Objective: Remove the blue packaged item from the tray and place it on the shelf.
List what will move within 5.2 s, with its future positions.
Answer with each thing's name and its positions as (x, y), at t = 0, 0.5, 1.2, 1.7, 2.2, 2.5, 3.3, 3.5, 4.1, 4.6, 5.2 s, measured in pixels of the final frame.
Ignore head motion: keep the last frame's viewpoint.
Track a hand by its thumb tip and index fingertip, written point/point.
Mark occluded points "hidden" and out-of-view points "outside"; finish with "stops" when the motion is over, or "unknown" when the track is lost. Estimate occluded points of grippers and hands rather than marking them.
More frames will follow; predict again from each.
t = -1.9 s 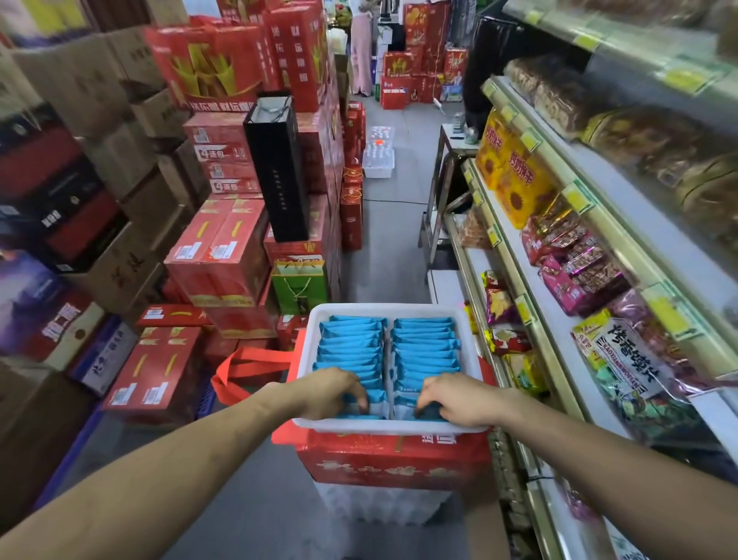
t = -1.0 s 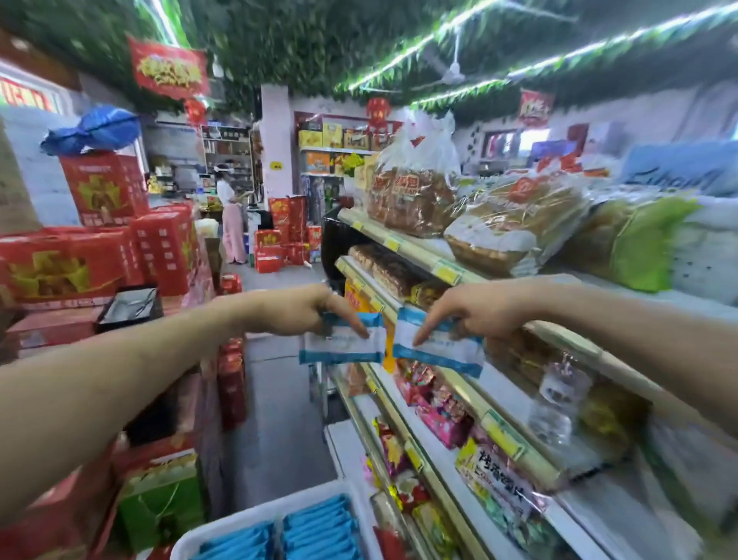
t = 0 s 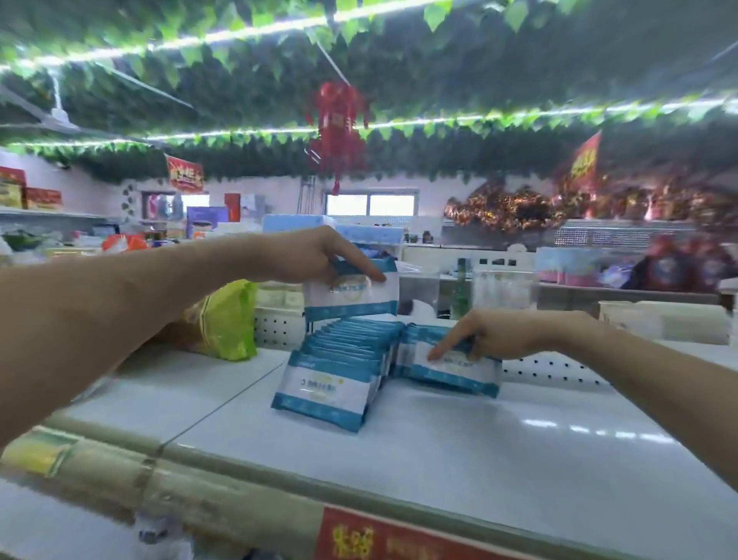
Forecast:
blue and white wipes packet: (352, 291) (395, 311) (433, 374) stops
blue and white wipes packet: (452, 361) (435, 367) hidden hidden hidden hidden hidden hidden hidden hidden hidden
blue and white wipes packet: hidden hidden hidden hidden hidden hidden hidden hidden hidden outside (236, 337)
blue and white wipes packet: hidden hidden hidden hidden hidden hidden hidden hidden outside outside (381, 339)
left hand: (331, 277)/(380, 274) (376, 300)/(422, 297) (400, 338)/(414, 343) (53, 439)/(91, 416) unknown
right hand: (466, 352)/(429, 360) (452, 344)/(432, 342) (472, 305)/(452, 313) (159, 415)/(127, 420) outside outside unknown

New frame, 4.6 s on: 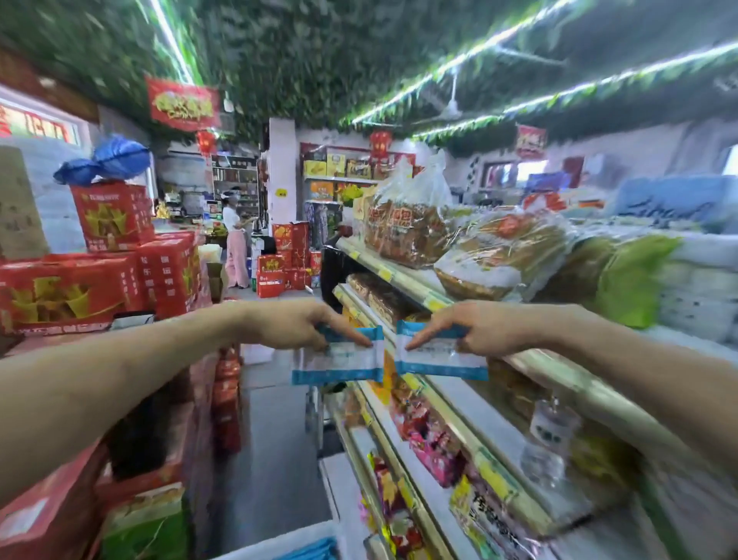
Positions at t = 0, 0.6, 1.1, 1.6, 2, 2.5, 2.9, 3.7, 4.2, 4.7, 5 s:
blue and white wipes packet: (338, 357) (737, 296) outside outside outside outside stops
blue and white wipes packet: (442, 351) outside outside outside hidden hidden hidden hidden hidden hidden hidden
left hand: (332, 341)/(378, 338) (698, 278)/outside outside outside outside outside (431, 355)/(440, 348) outside outside outside outside
right hand: (477, 335)/(418, 343) outside outside outside outside outside (488, 353)/(468, 343) outside outside outside (338, 547)/outside

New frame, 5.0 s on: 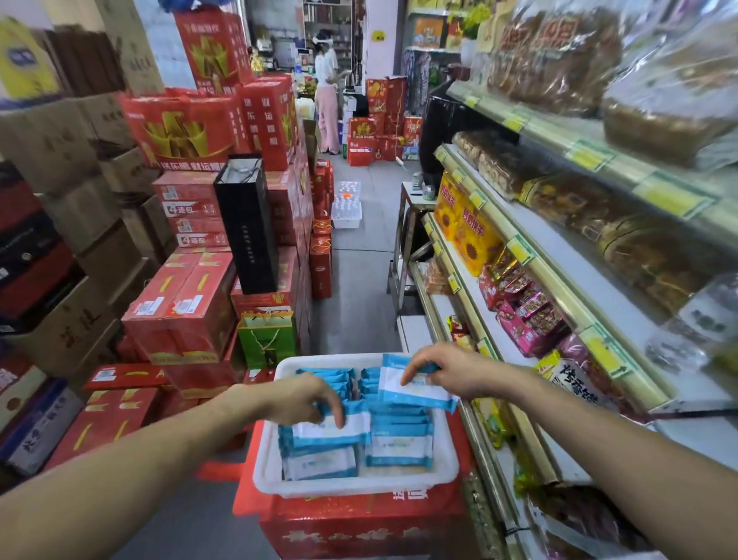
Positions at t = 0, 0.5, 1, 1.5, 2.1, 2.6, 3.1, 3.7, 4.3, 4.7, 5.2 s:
blue and white wipes packet: (331, 426) (441, 203) outside outside hidden hidden hidden hidden hidden hidden hidden
blue and white wipes packet: (417, 383) (564, 209) outside hidden hidden hidden hidden hidden hidden hidden hidden
blue and white wipes packet: (399, 447) (399, 447) (399, 447) (399, 447) (399, 447) (399, 447) (399, 447) (399, 447) (399, 447) (399, 447) (389, 459)
left hand: (318, 409)/(341, 415) (434, 189)/(473, 187) outside unknown
right hand: (430, 370)/(405, 378) (579, 203)/(533, 205) outside unknown

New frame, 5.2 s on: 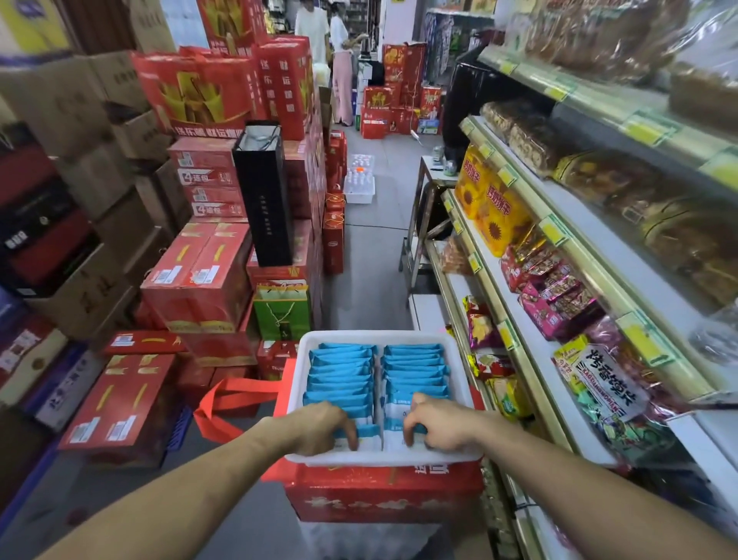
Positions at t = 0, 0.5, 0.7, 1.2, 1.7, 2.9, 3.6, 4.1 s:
blue and white wipes packet: (351, 438) (421, 288) (534, 199) outside hidden hidden hidden hidden
blue and white wipes packet: (414, 435) (512, 298) (666, 211) hidden hidden hidden hidden hidden
left hand: (328, 434)/(356, 444) (406, 278)/(434, 287) (512, 187)/(550, 198) outside unknown
right hand: (435, 432)/(412, 444) (515, 295)/(488, 304) (661, 213)/(609, 211) unknown

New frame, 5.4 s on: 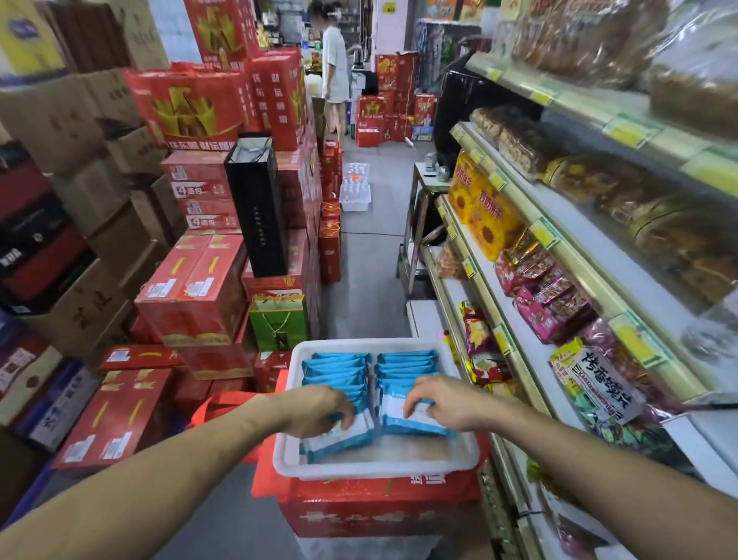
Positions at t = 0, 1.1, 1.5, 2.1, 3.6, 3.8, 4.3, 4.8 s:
blue and white wipes packet: (337, 433) outside outside hidden hidden hidden hidden hidden
left hand: (331, 413)/(347, 422) outside outside unknown

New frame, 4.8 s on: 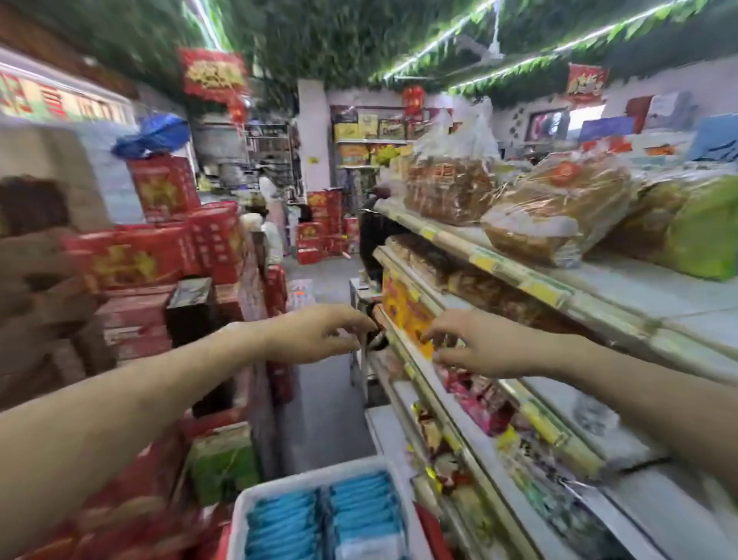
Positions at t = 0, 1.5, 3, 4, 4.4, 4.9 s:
blue and white wipes packet: (371, 548) outside hidden outside hidden hidden
left hand: (348, 350)/(363, 335) outside outside outside unknown
right hand: (428, 360)/(420, 350) outside unknown

